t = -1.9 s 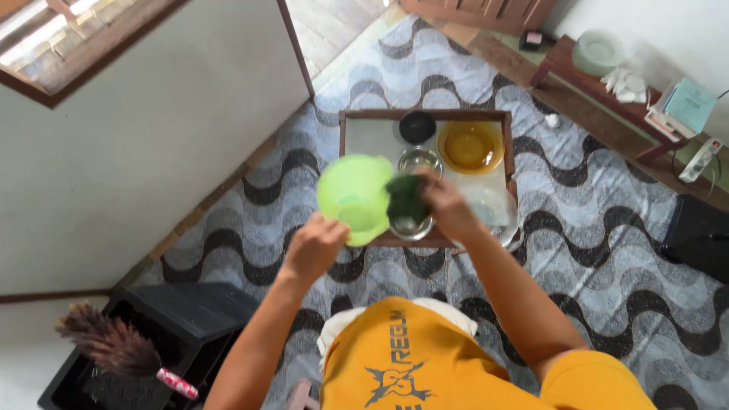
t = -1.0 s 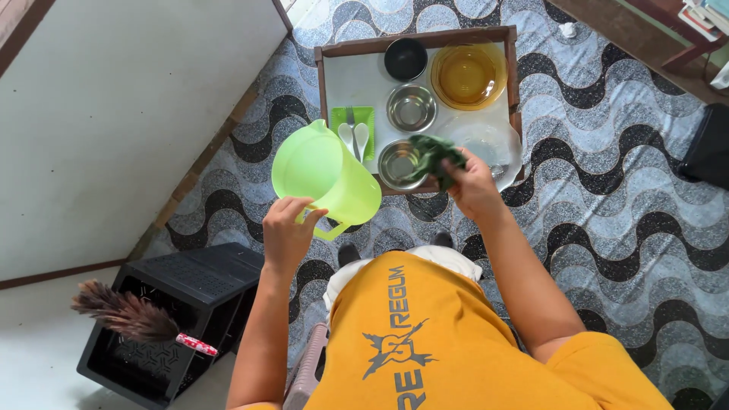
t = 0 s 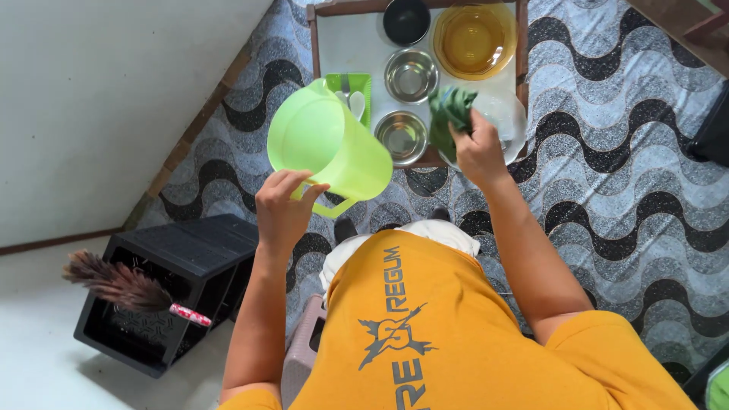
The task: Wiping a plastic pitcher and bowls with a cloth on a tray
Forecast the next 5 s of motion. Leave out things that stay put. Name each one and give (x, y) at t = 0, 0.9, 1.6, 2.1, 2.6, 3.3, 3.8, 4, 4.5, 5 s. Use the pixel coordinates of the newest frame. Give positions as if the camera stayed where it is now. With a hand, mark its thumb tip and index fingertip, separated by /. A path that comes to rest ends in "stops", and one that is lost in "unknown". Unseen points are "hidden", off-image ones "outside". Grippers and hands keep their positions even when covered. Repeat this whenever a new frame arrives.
lime green plastic pitcher: (328, 146) (343, 141) (394, 153) (379, 154) (381, 162) (368, 152) (372, 161) (355, 154) (355, 144) (314, 31)
dark green cloth: (451, 116) (420, 91) hidden hidden hidden hidden hidden (353, 138) (374, 168) (494, 120)
left hand: (326, 184)/(311, 174) (350, 188)/(343, 181) (380, 200)/(385, 200) (370, 202)/(372, 204) (373, 203)/(376, 204) (366, 194)/(369, 195) (368, 201)/(372, 200) (353, 193)/(357, 193) (348, 189)/(349, 188) (320, 84)/(314, 75)
right hand: (449, 122)/(444, 114) (423, 95)/(420, 77) (364, 152)/(363, 146) (411, 120)/(422, 100) (387, 134)/(390, 124) (373, 174)/(371, 166) (367, 164)/(364, 165) (352, 150)/(346, 146) (385, 183)/(378, 171) (485, 135)/(492, 126)

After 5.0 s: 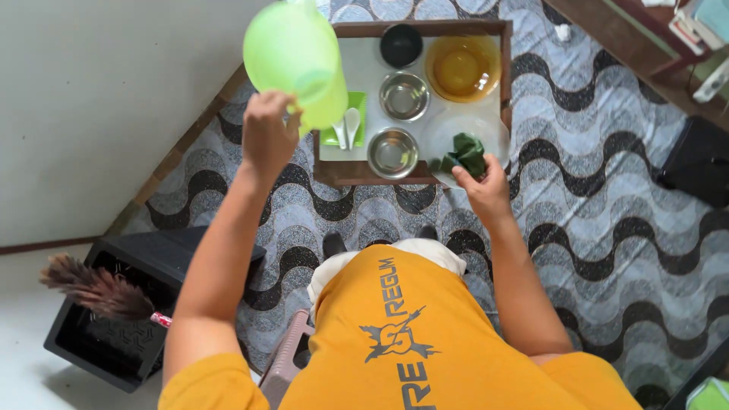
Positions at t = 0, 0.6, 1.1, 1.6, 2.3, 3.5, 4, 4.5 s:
lime green plastic pitcher: (296, 63) (353, 29) (343, 62) (343, 62) (343, 62) hidden hidden hidden
dark green cloth: (464, 156) (516, 233) (465, 161) (419, 137) (369, 165) (428, 144) (449, 100) hidden
left hand: (299, 112)/(294, 103) (347, 47)/(345, 43) (389, 108)/(377, 82) (409, 165)/(406, 162) (383, 177)/(372, 166) (424, 139)/(416, 130) unknown
right hand: (455, 170)/(462, 161) (533, 231)/(544, 234) (480, 158)/(505, 152) (431, 146)/(445, 109) (396, 181)/(391, 176) (441, 144)/(439, 127) (452, 106)/(466, 100) unknown

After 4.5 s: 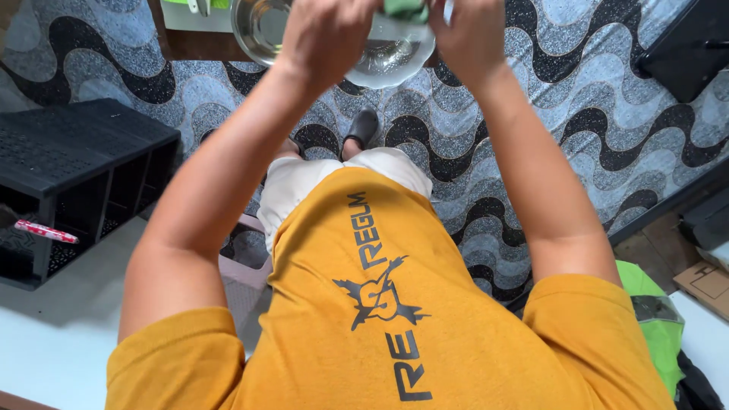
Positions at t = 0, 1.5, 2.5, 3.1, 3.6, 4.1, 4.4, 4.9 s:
lime green plastic pitcher: hidden outside (291, 6) (300, 21) outside outside outside outside
dark green cloth: hidden (386, 51) hidden hidden outside outside outside outside

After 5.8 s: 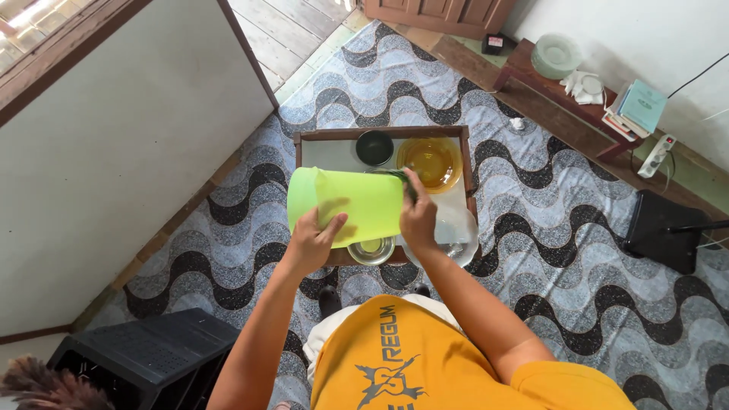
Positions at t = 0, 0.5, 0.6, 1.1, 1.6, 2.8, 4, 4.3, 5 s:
lime green plastic pitcher: (345, 205) (340, 205) (340, 202) (347, 206) (365, 210) (351, 209) (339, 200) (341, 197) (351, 210)
dark green cloth: (403, 181) (352, 180) (350, 180) (377, 173) (375, 208) (336, 196) (366, 150) (418, 146) (388, 183)
left hand: (347, 217)/(348, 208) (360, 232)/(358, 217) (361, 234)/(358, 219) (338, 253)/(352, 247) (352, 246)/(349, 252) (335, 245)/(332, 251) (322, 241)/(326, 245) (323, 239)/(328, 244) (351, 257)/(354, 229)
right hand: (403, 185)/(403, 171) (363, 193)/(362, 168) (359, 206)/(354, 168) (383, 174)/(365, 184) (374, 215)/(355, 205) (343, 208)/(333, 203) (381, 160)/(370, 141) (426, 165)/(427, 137) (389, 205)/(387, 181)

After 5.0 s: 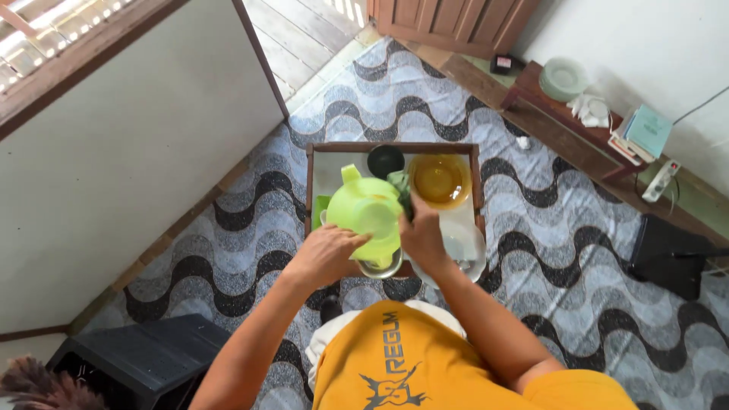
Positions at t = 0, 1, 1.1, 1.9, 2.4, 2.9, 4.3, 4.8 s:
lime green plastic pitcher: (364, 216) (363, 173) (362, 168) (343, 209) (348, 217) (350, 211) (354, 236) (344, 256)
dark green cloth: (401, 191) (381, 198) (381, 195) (403, 197) (378, 228) (386, 180) hidden hidden
left hand: (363, 262)/(366, 234) (332, 193)/(347, 188) (336, 196)/(347, 192) (361, 234)/(359, 235) (360, 242)/(358, 235) (368, 244)/(368, 234) (370, 277)/(368, 284) (369, 294)/(370, 300)
right hand: (402, 213)/(401, 189) (391, 215)/(385, 183) (391, 213)/(383, 182) (410, 203)/(404, 188) (392, 237)/(383, 225) (404, 193)/(400, 189) (374, 260)/(372, 257) (366, 281)/(363, 279)

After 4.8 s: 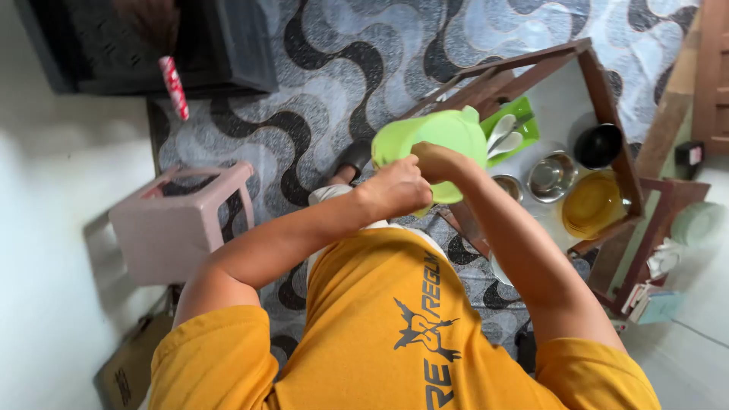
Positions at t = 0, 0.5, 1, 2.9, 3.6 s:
lime green plastic pitcher: (433, 146) (387, 170) (393, 212) hidden hidden
dark green cloth: hidden (479, 151) (433, 222) (445, 234) (418, 207)
left hand: (413, 195)/(408, 199) (366, 215)/(362, 220) (363, 255)/(377, 253) (488, 72)/(518, 53) (413, 201)/(416, 191)
right hand: (415, 178)/(413, 172) (467, 177)/(471, 162) (426, 229)/(432, 209) (440, 242)/(447, 232) (428, 214)/(437, 206)

